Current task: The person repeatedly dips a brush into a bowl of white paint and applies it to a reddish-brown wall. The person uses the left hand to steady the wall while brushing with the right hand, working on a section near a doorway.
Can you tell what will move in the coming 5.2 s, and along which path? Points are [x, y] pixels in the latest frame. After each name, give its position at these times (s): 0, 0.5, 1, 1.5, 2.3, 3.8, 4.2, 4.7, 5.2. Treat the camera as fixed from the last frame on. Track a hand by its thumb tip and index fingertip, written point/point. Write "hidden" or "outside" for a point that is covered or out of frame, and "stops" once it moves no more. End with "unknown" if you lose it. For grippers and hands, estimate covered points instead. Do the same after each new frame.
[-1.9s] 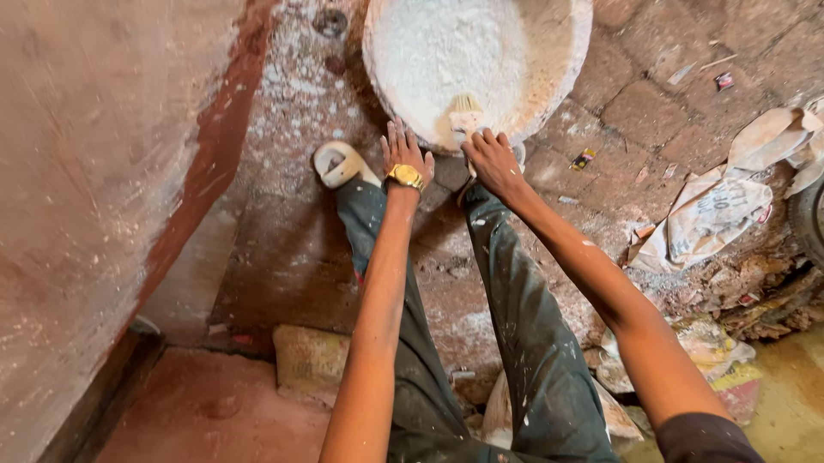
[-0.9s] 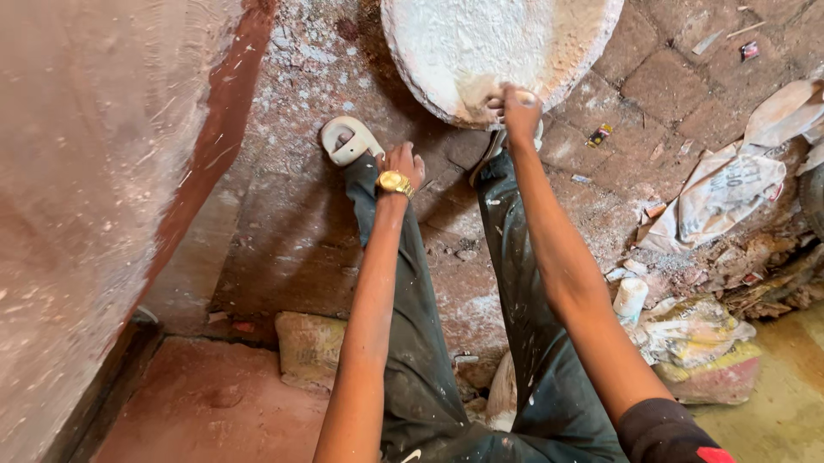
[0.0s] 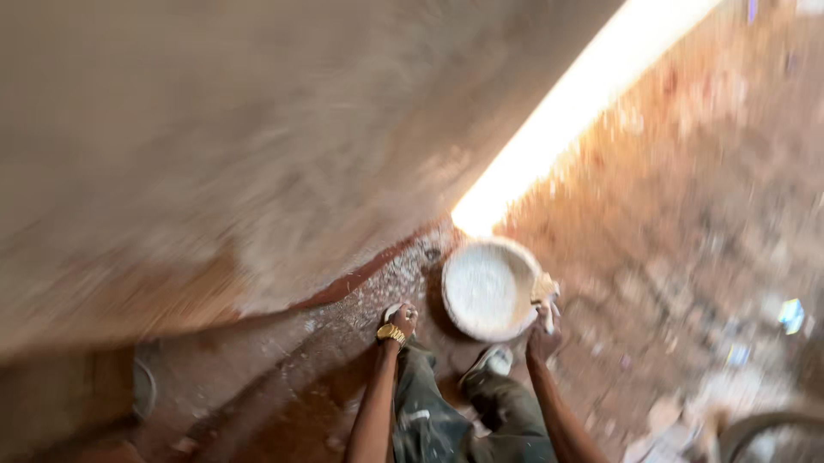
wooden-handled paint brush: [546, 296] [535, 227] [197, 18] outside outside outside [83, 23] outside [238, 191]
left hand: [424, 302]/[419, 288] [268, 329]/[223, 297] outside [81, 294]/[15, 246] [60, 313]/[3, 267] [10, 323]/outside [15, 317]/[1, 279] [19, 304]/[20, 259] outside
right hand: [546, 297]/[550, 288] [554, 253]/[556, 233] [315, 141]/[291, 56] [318, 38]/outside outside outside [185, 148]/[185, 129] [511, 17]/outside [299, 235]/[287, 234]

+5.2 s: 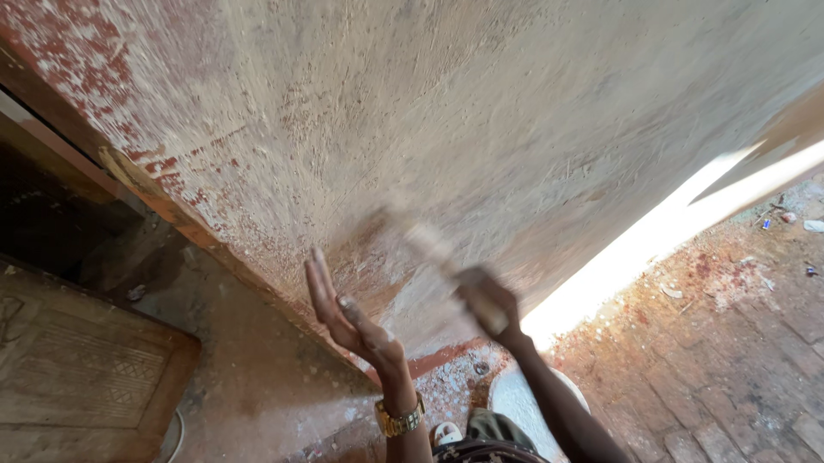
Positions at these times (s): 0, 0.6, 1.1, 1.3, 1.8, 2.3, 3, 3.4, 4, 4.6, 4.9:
wooden-handled paint brush: [435, 250] [451, 240] [612, 192] [580, 190] [494, 233] [413, 237] [475, 173] [560, 151] [399, 245] [427, 211] [574, 145]
left hand: [340, 295]/[304, 263] [360, 284]/[327, 251] [347, 283]/[293, 265] [355, 276]/[307, 251] [339, 285]/[313, 256] [344, 290]/[315, 256] [339, 275]/[309, 245] [340, 259]/[291, 244] [324, 275]/[290, 250] [370, 272]/[311, 241] [397, 278]/[347, 233]
right hand: [461, 285]/[456, 282] [469, 284]/[460, 275] [619, 221]/[614, 209] [582, 231]/[574, 221] [520, 262]/[509, 253] [443, 279]/[435, 271] [507, 225]/[487, 211] [601, 192]/[583, 176] [434, 284]/[430, 283] [455, 259]/[442, 250] [582, 195]/[589, 175]

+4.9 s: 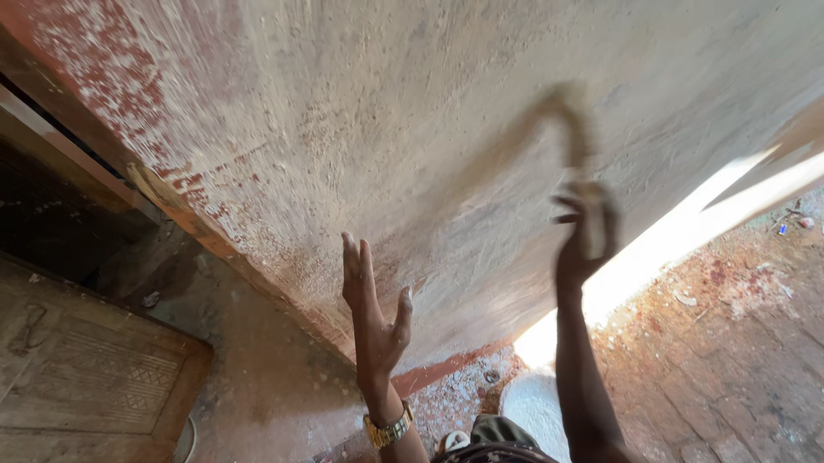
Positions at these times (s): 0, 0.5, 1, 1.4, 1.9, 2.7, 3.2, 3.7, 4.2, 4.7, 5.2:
wooden-handled paint brush: [581, 157] [414, 257] [563, 168] [486, 215] [432, 217] [402, 237] [597, 146] [489, 188] [416, 230] [629, 168] [487, 204]
left hand: [406, 288]/[358, 243] [371, 281]/[338, 245] [371, 278]/[332, 248] [367, 281]/[339, 246] [359, 282]/[328, 249] [370, 276]/[329, 245] [371, 276]/[333, 245] [375, 275]/[328, 248] [383, 275]/[311, 255] [385, 278]/[329, 245] [329, 295]/[280, 272]
right hand: [589, 206]/[596, 186] [455, 295]/[453, 274] [564, 210]/[564, 197] [515, 258]/[522, 238] [462, 267]/[462, 254] [437, 284]/[436, 269] [591, 198]/[596, 182] [506, 231]/[501, 226] [441, 291]/[445, 271] [620, 216]/[636, 196] [511, 246]/[504, 233]

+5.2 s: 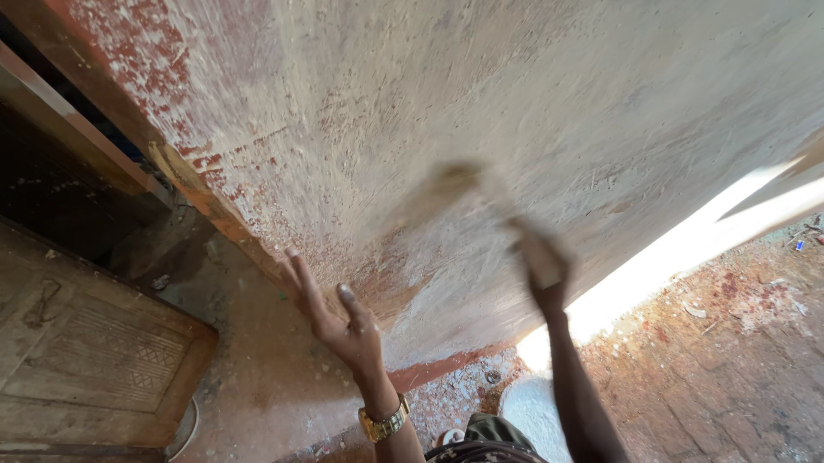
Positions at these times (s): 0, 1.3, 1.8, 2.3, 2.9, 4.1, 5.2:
wooden-handled paint brush: [498, 202] [521, 186] [619, 172] [426, 267] [548, 203] [504, 223] [601, 169]
left hand: [336, 282]/[289, 257] [360, 277]/[326, 247] [376, 279]/[320, 242] [352, 291]/[316, 254] [386, 279]/[358, 239] [371, 289]/[338, 251] [369, 275]/[342, 243]
right hand: [520, 246]/[514, 232] [529, 235]/[529, 218] [625, 218]/[624, 203] [466, 300]/[461, 288] [558, 241]/[561, 227] [515, 258]/[512, 245] [597, 223]/[600, 211]

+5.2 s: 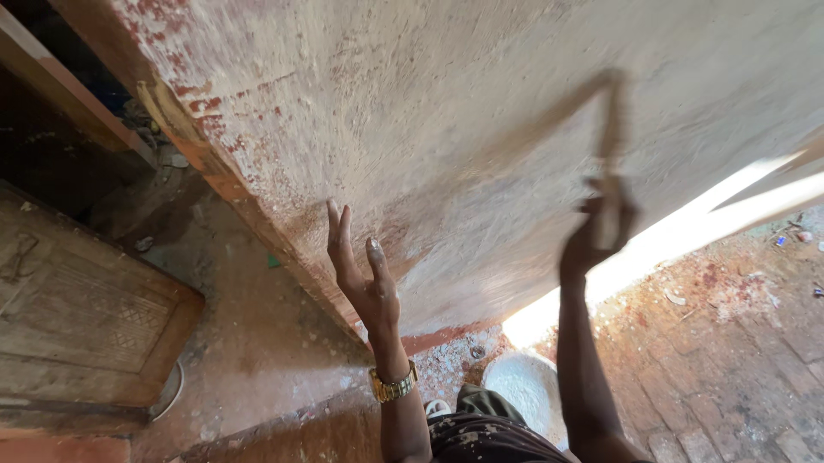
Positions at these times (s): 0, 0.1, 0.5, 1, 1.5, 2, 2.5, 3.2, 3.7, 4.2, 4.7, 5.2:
wooden-handled paint brush: [612, 148] [524, 170] [540, 177] [416, 229] [635, 153] [581, 174] [479, 223] outside [563, 453] [551, 432] [541, 414] [588, 437]
left hand: [370, 241]/[342, 207] [369, 241]/[339, 209] [357, 251]/[329, 223] [359, 243]/[336, 206] [371, 247]/[360, 213] [379, 250]/[376, 214] [409, 243]/[410, 216] [561, 426]/[552, 414] [531, 448]/[520, 446] [535, 438]/[526, 427] [491, 434]/[497, 408] [495, 439]/[506, 407]
right hand: [602, 203]/[605, 191] [528, 217]/[533, 209] [550, 211]/[555, 201] [446, 274]/[446, 269] [634, 201]/[628, 188] [589, 211]/[577, 195] [501, 275]/[503, 260] outside [555, 448]/[561, 442] unknown

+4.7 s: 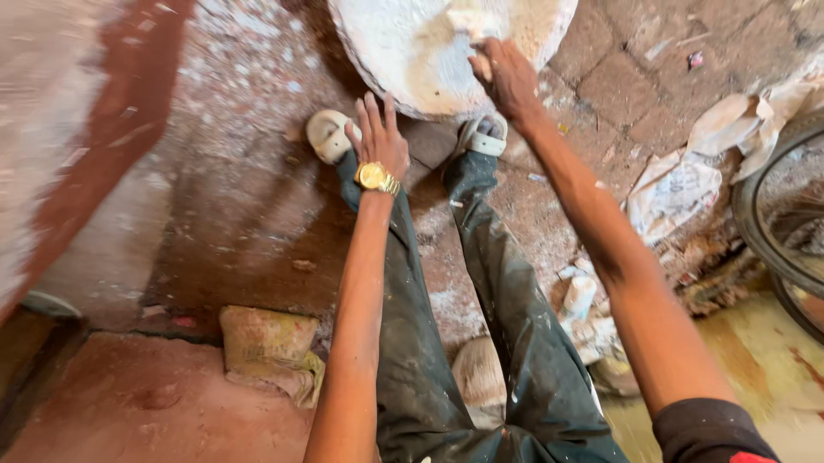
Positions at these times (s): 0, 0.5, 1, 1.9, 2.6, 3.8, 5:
wooden-handled paint brush: [476, 26] [598, 111] outside hidden hidden hidden hidden
left hand: [399, 121]/[386, 64] [404, 177]/[394, 107] [361, 333]/[261, 303] unknown
right hand: [451, 31]/[462, 22] [655, 78]/[618, 77] outside unknown

